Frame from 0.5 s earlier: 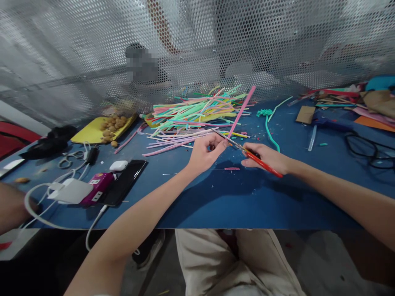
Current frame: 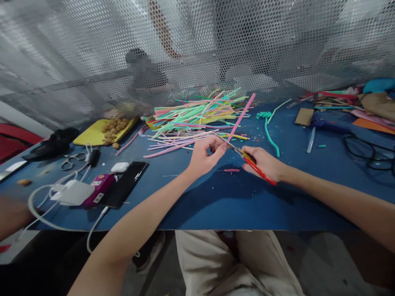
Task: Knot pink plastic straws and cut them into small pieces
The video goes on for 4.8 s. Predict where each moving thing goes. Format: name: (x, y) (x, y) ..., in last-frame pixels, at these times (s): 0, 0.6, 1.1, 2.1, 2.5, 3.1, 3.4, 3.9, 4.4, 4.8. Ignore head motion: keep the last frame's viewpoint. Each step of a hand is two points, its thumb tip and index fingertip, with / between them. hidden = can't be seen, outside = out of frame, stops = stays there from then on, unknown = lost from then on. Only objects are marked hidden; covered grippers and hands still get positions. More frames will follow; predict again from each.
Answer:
pink plastic straw: (241, 118) (240, 129) (240, 129) (243, 120) (251, 149) (254, 142) (253, 139) (251, 136) (248, 132) (244, 134)
red and yellow scissors: (247, 158) (260, 129) (270, 132) (275, 133) stops
left hand: (229, 145)/(224, 152) (224, 137)/(225, 140) (224, 138)/(226, 139) (226, 141)/(226, 145) (228, 144)/(228, 146) (236, 152)/(235, 155) (237, 153)/(236, 158) (239, 154)/(235, 158) (240, 155)/(238, 160) (240, 156)/(239, 159)
right hand: (244, 167)/(250, 163) (252, 138)/(262, 138) (268, 130)/(272, 126) (242, 125)/(243, 124) (241, 155)/(241, 156) (241, 152)/(237, 152) (241, 151)/(239, 150) (239, 155)/(239, 154) stops

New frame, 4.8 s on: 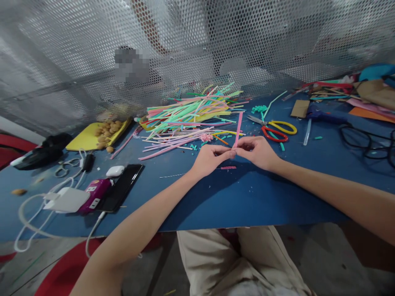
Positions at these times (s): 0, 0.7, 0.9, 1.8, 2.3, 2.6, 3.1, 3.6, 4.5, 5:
black smartphone: (122, 187) (122, 187) (122, 187) (122, 187) (122, 187) (122, 187) (122, 187) (122, 187) (122, 187) (131, 187)
left hand: (235, 153)/(235, 157) (235, 153)/(233, 156) (234, 151)/(233, 154) (235, 152)/(233, 156) (235, 153)/(233, 158) (237, 154)/(233, 159) (235, 153)/(230, 156) (236, 155)/(231, 161) (136, 185)/(118, 190) (148, 183)/(130, 186)
right hand: (233, 151)/(235, 154) (235, 147)/(233, 148) (236, 147)/(233, 147) (234, 148)/(234, 148) (234, 148)/(233, 149) (234, 148)/(234, 148) (238, 143)/(235, 144) (232, 153)/(232, 154) (236, 147)/(239, 150) (236, 151)/(238, 152)

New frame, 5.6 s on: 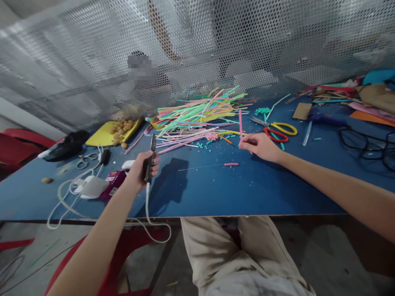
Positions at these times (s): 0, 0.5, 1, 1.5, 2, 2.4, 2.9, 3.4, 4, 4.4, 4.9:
black smartphone: (150, 159) (197, 146) (215, 145) (213, 146) (212, 147) (213, 147) (213, 147) (213, 147) (213, 146) (169, 148) (122, 177)
white phone charging cable: (154, 224) (195, 220) (196, 220) (195, 215) (192, 214) (193, 215) (193, 216) (194, 213) (194, 214) (172, 221) (96, 241)
left hand: (155, 154)/(158, 155) (186, 138)/(200, 131) (213, 155)/(226, 137) (190, 133)/(226, 137) (190, 133)/(227, 138) (190, 137)/(224, 137) (190, 136)/(223, 137) (190, 134)/(226, 139) (194, 133)/(227, 141) (161, 132)/(179, 138) (138, 171)/(126, 173)

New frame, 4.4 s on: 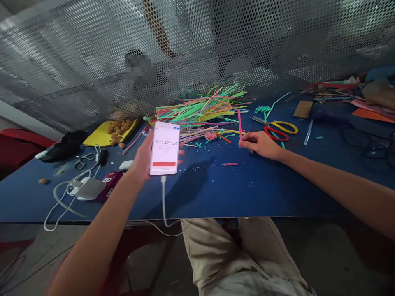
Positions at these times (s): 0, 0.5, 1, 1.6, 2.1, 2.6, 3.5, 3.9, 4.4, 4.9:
pink plastic straw: (240, 126) (239, 127) (239, 126) (242, 122) (245, 123) (243, 127) (239, 131) (238, 132) (236, 130) (229, 121)
black smartphone: (165, 149) (118, 178) (129, 179) stops
white phone charging cable: (168, 226) (90, 245) (113, 239) (105, 224) stops
left hand: (157, 132)/(176, 137) (134, 172)/(123, 174) (142, 166)/(132, 171) (224, 151)/(221, 153) (242, 149)/(242, 154) (238, 151)/(238, 156) (239, 153)/(238, 160) (239, 154)/(239, 157) (237, 150)/(236, 156) (228, 140)/(231, 146)
right hand: (239, 146)/(240, 147) (239, 146)/(239, 147) (239, 146)/(239, 148) (240, 143)/(240, 146) (238, 144)/(238, 147) (237, 145)/(236, 147) (235, 150)/(236, 151) (235, 149)/(237, 151) (252, 130)/(250, 131) (265, 136)/(271, 130)

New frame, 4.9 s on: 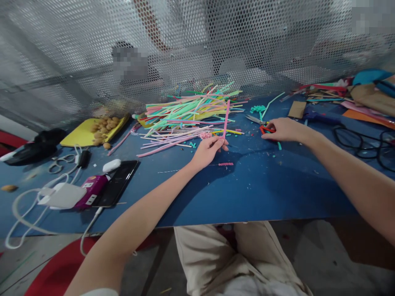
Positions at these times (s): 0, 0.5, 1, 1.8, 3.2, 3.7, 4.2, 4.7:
pink plastic straw: (226, 120) (220, 116) (217, 113) (234, 116) hidden hidden hidden hidden
red and yellow scissors: (265, 127) (265, 127) (269, 119) (243, 150) (240, 152) (251, 134) stops
small pink straw knot: hidden hidden hidden hidden (220, 141) (232, 146) (232, 150) (234, 149)
left hand: (225, 140)/(228, 146) (218, 134)/(221, 142) (214, 131)/(218, 138) (221, 138)/(222, 147) (220, 137)/(221, 147) (233, 147)/(232, 155) (233, 151)/(232, 158) (234, 150)/(234, 156)
right hand: (262, 136)/(267, 131) (269, 134)/(274, 129) (259, 124)/(274, 128) (233, 161)/(244, 157) (232, 160)/(242, 158) (236, 149)/(238, 141) (235, 150)/(239, 143) (237, 144)/(244, 140)

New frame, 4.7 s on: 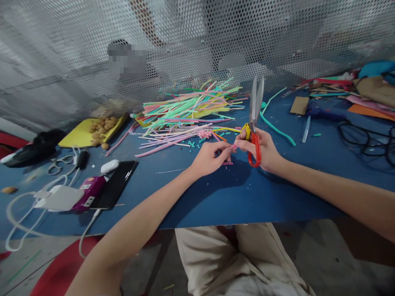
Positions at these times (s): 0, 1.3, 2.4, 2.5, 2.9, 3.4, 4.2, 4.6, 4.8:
pink plastic straw: hidden hidden hidden hidden hidden hidden (219, 117) (240, 126) (243, 127)
red and yellow scissors: (252, 132) (252, 126) (264, 118) (261, 122) (259, 123) (256, 125) (254, 125) (249, 132) (251, 131)
small pink straw knot: (234, 148) (235, 147) (223, 144) hidden hidden hidden hidden hidden hidden
left hand: (234, 149)/(234, 156) (234, 151)/(234, 149) (224, 143)/(226, 146) (224, 145)/(226, 148) (221, 144)/(225, 146) (219, 143)/(215, 145) (215, 130)/(215, 132) (233, 141)/(230, 140) (234, 143)/(231, 141)
right hand: (237, 143)/(244, 139) (238, 141)/(243, 138) (249, 127)/(258, 126) (247, 129)/(255, 128) (245, 132)/(253, 130) (243, 133)/(250, 132) (241, 136)/(247, 133) (235, 145)/(245, 138) (236, 144)/(245, 137)

